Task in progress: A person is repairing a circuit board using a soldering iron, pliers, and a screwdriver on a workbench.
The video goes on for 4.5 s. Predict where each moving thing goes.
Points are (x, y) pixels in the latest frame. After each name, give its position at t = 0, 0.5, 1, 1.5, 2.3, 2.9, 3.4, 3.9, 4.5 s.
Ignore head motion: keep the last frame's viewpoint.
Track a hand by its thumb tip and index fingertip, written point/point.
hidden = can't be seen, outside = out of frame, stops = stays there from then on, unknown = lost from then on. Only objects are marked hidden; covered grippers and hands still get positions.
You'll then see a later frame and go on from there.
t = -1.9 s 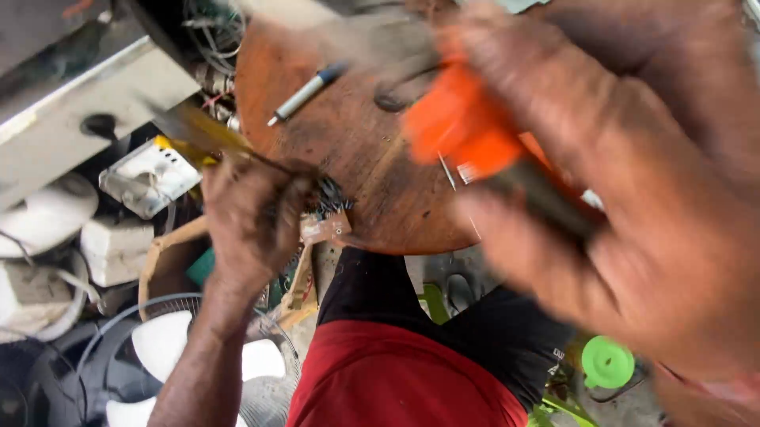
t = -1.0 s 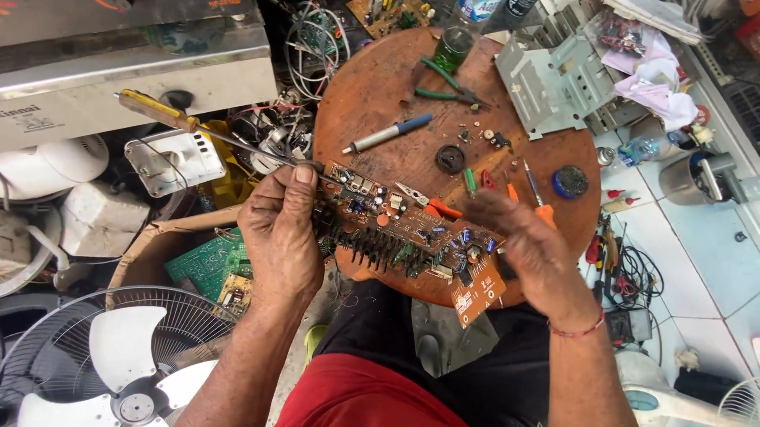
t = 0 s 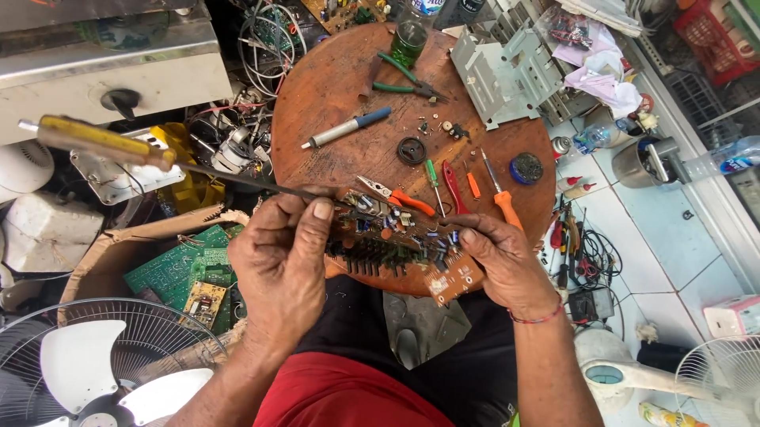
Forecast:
green and brown circuit board: (398, 241) (394, 240) (396, 246) (392, 240) (401, 254) (399, 255) (394, 246) (392, 237) (374, 237)
yellow-handled screwdriver: (184, 166) (215, 208) (203, 170) (215, 171) (221, 183) (218, 191) (209, 231) (307, 305) (323, 219)
left hand: (325, 198)/(331, 196) (337, 227)/(342, 225) (336, 211)/(328, 196) (345, 220)/(321, 194) (334, 217)/(331, 198) (336, 219)/(332, 199) (332, 245)/(341, 218) (359, 259)/(372, 239) (358, 239)/(369, 223)
right hand: (460, 233)/(446, 220) (456, 222)/(443, 214) (485, 237)/(469, 228) (478, 248)/(465, 238) (480, 235)/(463, 228) (476, 233)/(461, 228) (457, 221)/(444, 218) (436, 213)/(421, 212) (443, 209)/(436, 188)

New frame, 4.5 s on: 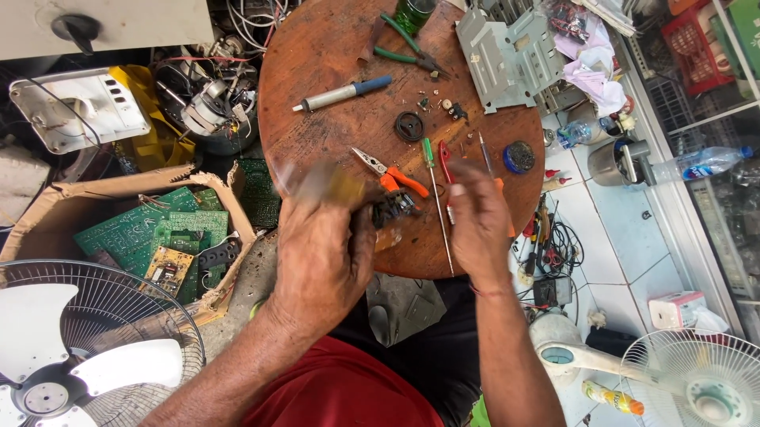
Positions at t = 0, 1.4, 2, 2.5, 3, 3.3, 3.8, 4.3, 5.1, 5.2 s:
green and brown circuit board: (389, 211) (351, 157) stops
yellow-handled screwdriver: (327, 187) (370, 296) (352, 263) (349, 298) (342, 316) (351, 288) (366, 268) stops
orange soldering iron: (494, 178) (494, 178) (494, 178) (494, 178) (494, 178) (495, 183) (496, 191) (504, 260) (422, 296) (404, 281)
left hand: (363, 212)/(376, 195) (366, 220)/(374, 215) (361, 320)/(365, 305) (364, 360)/(383, 359) (330, 386)/(372, 357) (383, 332)/(393, 335) (406, 333)/(392, 311) (399, 321)/(390, 306) (383, 306)/(383, 310) (387, 306)/(383, 310)
right hand: (452, 187)/(444, 164) (360, 349)/(351, 343) (355, 372)/(345, 366) (455, 230)/(454, 223) (407, 117)/(408, 112) (451, 138)/(452, 128) (500, 215)/(494, 202) (486, 308)/(487, 280) (424, 319)/(423, 308) (401, 326)/(415, 290)

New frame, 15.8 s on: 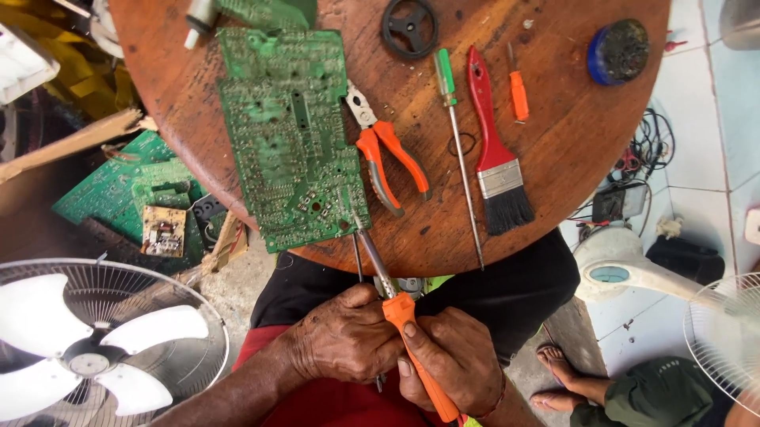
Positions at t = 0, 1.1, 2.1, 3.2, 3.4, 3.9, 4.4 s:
orange soldering iron: (399, 308) (402, 307) (407, 300) (408, 296) (416, 307) (401, 305) (419, 299)
right hand: (401, 355)/(403, 324) (409, 359)/(409, 323) (417, 355)/(418, 314) (421, 351)/(419, 313) (428, 360)/(427, 320) (404, 357)/(407, 322) (431, 357)/(431, 316)

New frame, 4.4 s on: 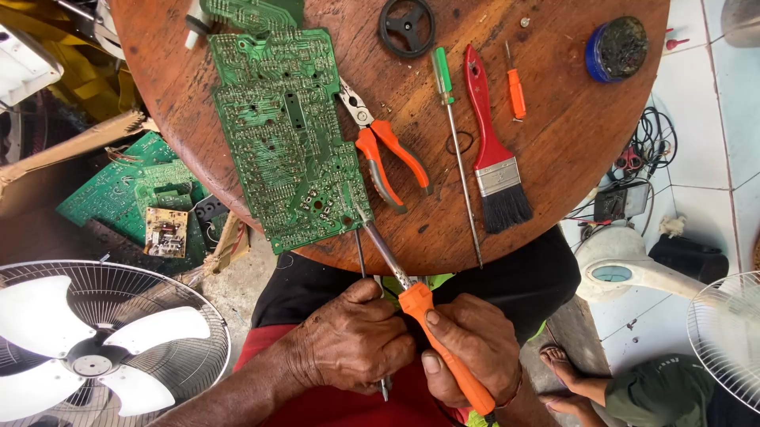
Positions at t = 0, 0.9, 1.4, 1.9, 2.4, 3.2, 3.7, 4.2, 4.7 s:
green and brown circuit board: (289, 140) (289, 140) (289, 140) (287, 145) (270, 151) (306, 179) (315, 115) (321, 244) (320, 297)
yellow-handled screwdriver: (362, 269) (363, 268) (247, 326) (235, 253) (68, 195) (225, 318) (11, 258) (153, 275) (149, 315)
orange soldering iron: (416, 299) (428, 297) (529, 213) (578, 136) (548, 93) (682, 220) hidden hidden hidden
left hand: (410, 345)/(390, 353) (408, 352)/(390, 358) (291, 305)/(272, 266) (275, 238)/(263, 227) (175, 180)/(154, 213) (119, 138)/(133, 199) (105, 231)/(112, 195) (226, 266)/(229, 221) (225, 328)/(227, 256)
right hand: (429, 356)/(428, 316) (438, 356)/(440, 315) (483, 260)/(506, 243) (534, 246)/(562, 152) (575, 173)/(534, 113) (458, 280)/(470, 186) (500, 58)/(477, 63) (583, 93)/(514, 110) (594, 292)/(545, 192)

